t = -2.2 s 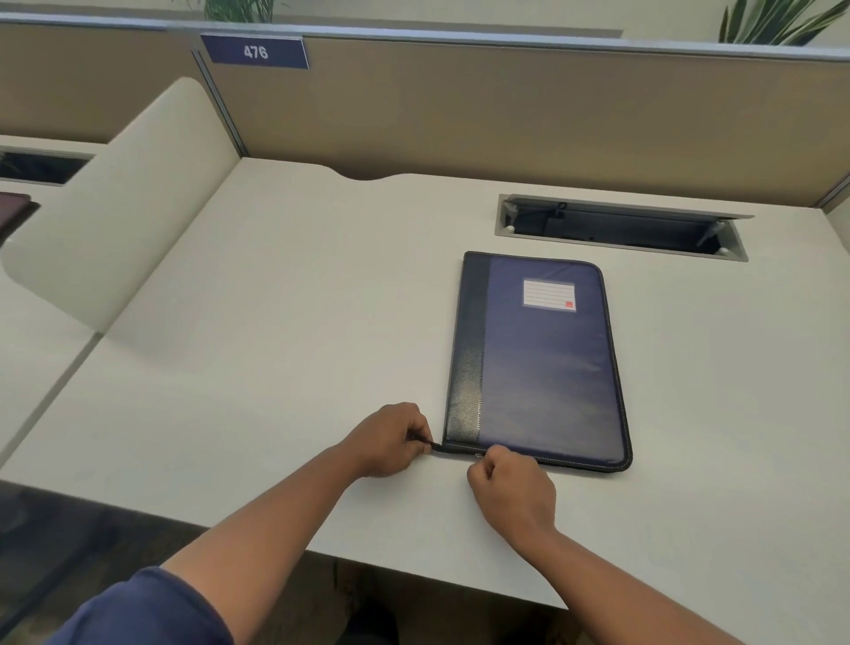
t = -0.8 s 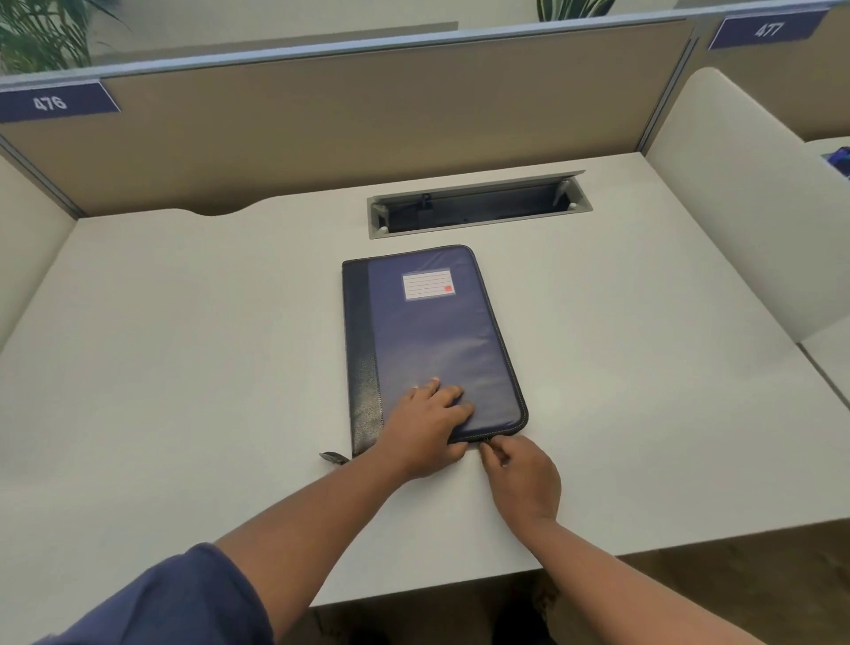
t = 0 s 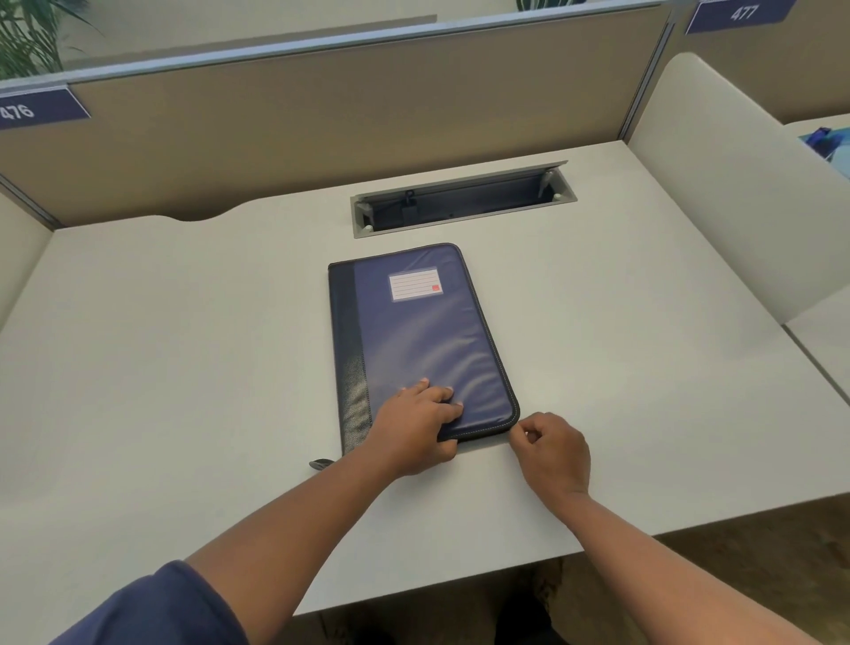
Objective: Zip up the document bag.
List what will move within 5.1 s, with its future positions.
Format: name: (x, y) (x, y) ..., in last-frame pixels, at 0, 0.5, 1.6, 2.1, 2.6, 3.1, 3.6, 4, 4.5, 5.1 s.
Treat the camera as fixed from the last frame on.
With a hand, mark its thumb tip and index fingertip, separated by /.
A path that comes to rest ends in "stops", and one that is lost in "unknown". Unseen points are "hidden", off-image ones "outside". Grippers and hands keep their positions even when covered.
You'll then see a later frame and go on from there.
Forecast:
left hand: (453, 443)/(457, 412) (453, 442)/(456, 414) (501, 339)/(488, 334) (495, 345)/(490, 333) (491, 321)/(495, 326) (497, 331)/(501, 335) (479, 283)/(482, 284) (484, 287)/(486, 288) (483, 282)/(487, 283) (478, 263)/(478, 265)
right hand: (521, 431)/(522, 445) (518, 386)/(517, 396) (499, 367)/(500, 374) (494, 368)/(507, 380) (491, 375)/(510, 370) (491, 373)/(506, 370) (490, 377)/(513, 373) (489, 377)/(512, 371) (489, 378)/(511, 374) (483, 349)/(499, 348)

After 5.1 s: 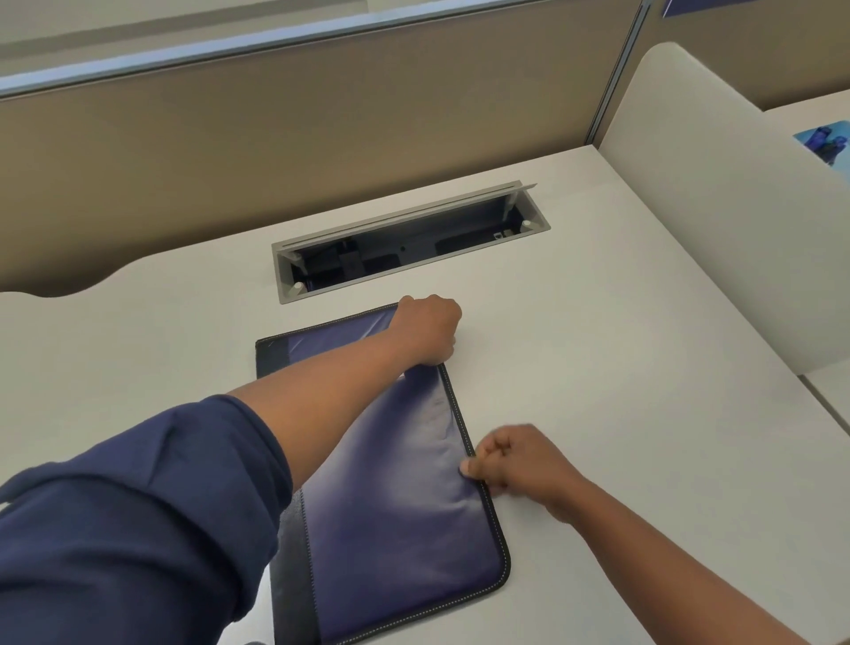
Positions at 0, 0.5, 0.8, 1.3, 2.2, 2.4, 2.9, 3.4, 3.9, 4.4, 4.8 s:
left hand: (440, 332)/(441, 335) (432, 342)/(439, 346) (429, 331)/(437, 330) (427, 332)/(435, 329) (400, 302)/(401, 303) (399, 300)/(401, 303) (404, 307)/(407, 311) (410, 312)/(415, 318) stops
right hand: (459, 467)/(479, 462) (429, 393)/(431, 379) (429, 395)/(433, 385) (428, 394)/(434, 385) (435, 352)/(429, 345) (437, 350)/(433, 354) (446, 364)/(446, 374) (447, 352)/(448, 358) (433, 319)/(433, 322) (443, 331)/(439, 336) (441, 333)/(438, 337)

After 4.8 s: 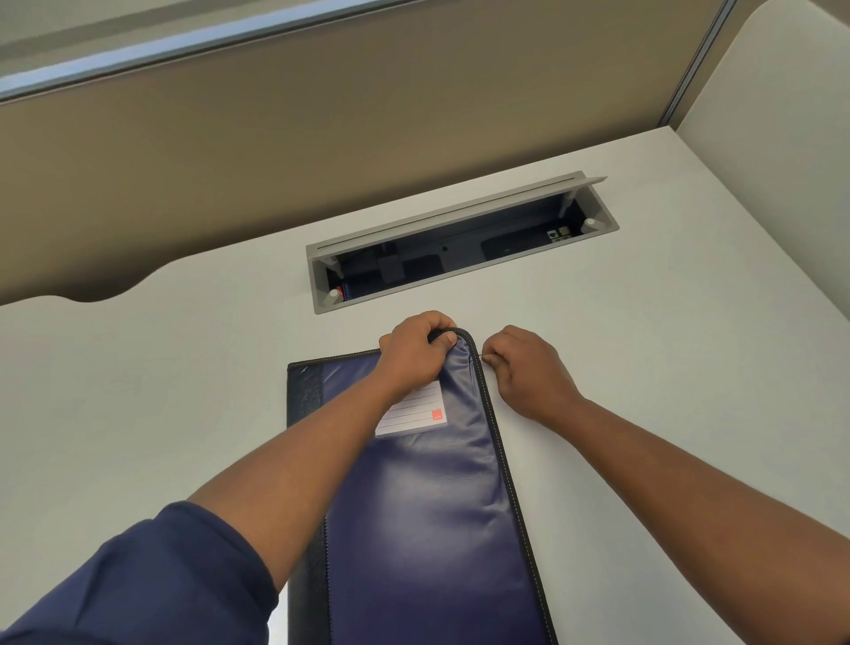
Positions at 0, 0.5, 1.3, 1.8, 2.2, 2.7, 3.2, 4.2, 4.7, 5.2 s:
navy blue zippered document bag: (409, 499) (410, 493) (398, 485) (353, 537) (309, 602) (285, 641) (290, 643) outside (302, 613) (301, 619)
left hand: (452, 334)/(459, 334) (459, 327)/(459, 338) (423, 291)/(424, 314) (330, 281)/(337, 318) (253, 332)/(274, 376) (223, 409)/(255, 389) (229, 384)/(250, 399) (228, 406)/(262, 401) (234, 387)/(263, 388) (267, 366)/(263, 376)
right hand: (492, 353)/(489, 358) (480, 334)/(478, 339) (457, 317)/(453, 317) (360, 309)/(352, 321) (274, 358)/(271, 379) (224, 375)/(237, 394) (228, 376)/(241, 403) (242, 404)/(246, 439) (268, 354)/(259, 358) (215, 425)/(263, 379)

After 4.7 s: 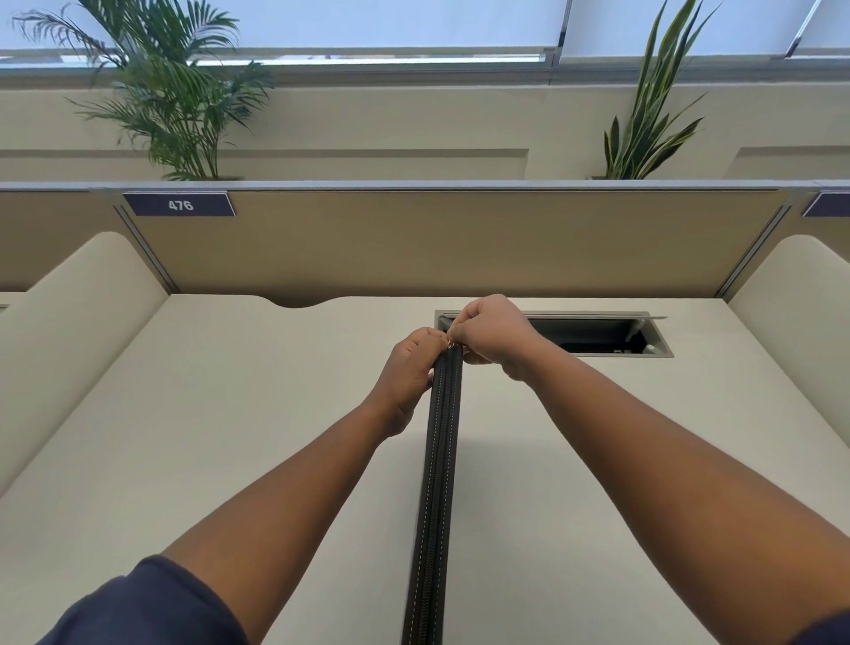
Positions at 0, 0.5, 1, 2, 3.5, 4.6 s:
navy blue zippered document bag: (434, 495) (436, 494) (475, 498) (476, 509) (476, 510) (478, 530)
left hand: (447, 344)/(454, 352) (453, 345)/(455, 347) (468, 331)/(467, 327) (510, 382)/(505, 379) (403, 389)/(401, 385) outside/(392, 530)
right hand: (457, 338)/(455, 338) (444, 353)/(457, 347) (472, 361)/(477, 329) (514, 392)/(533, 414) (534, 411)/(538, 412) outside/(540, 560)

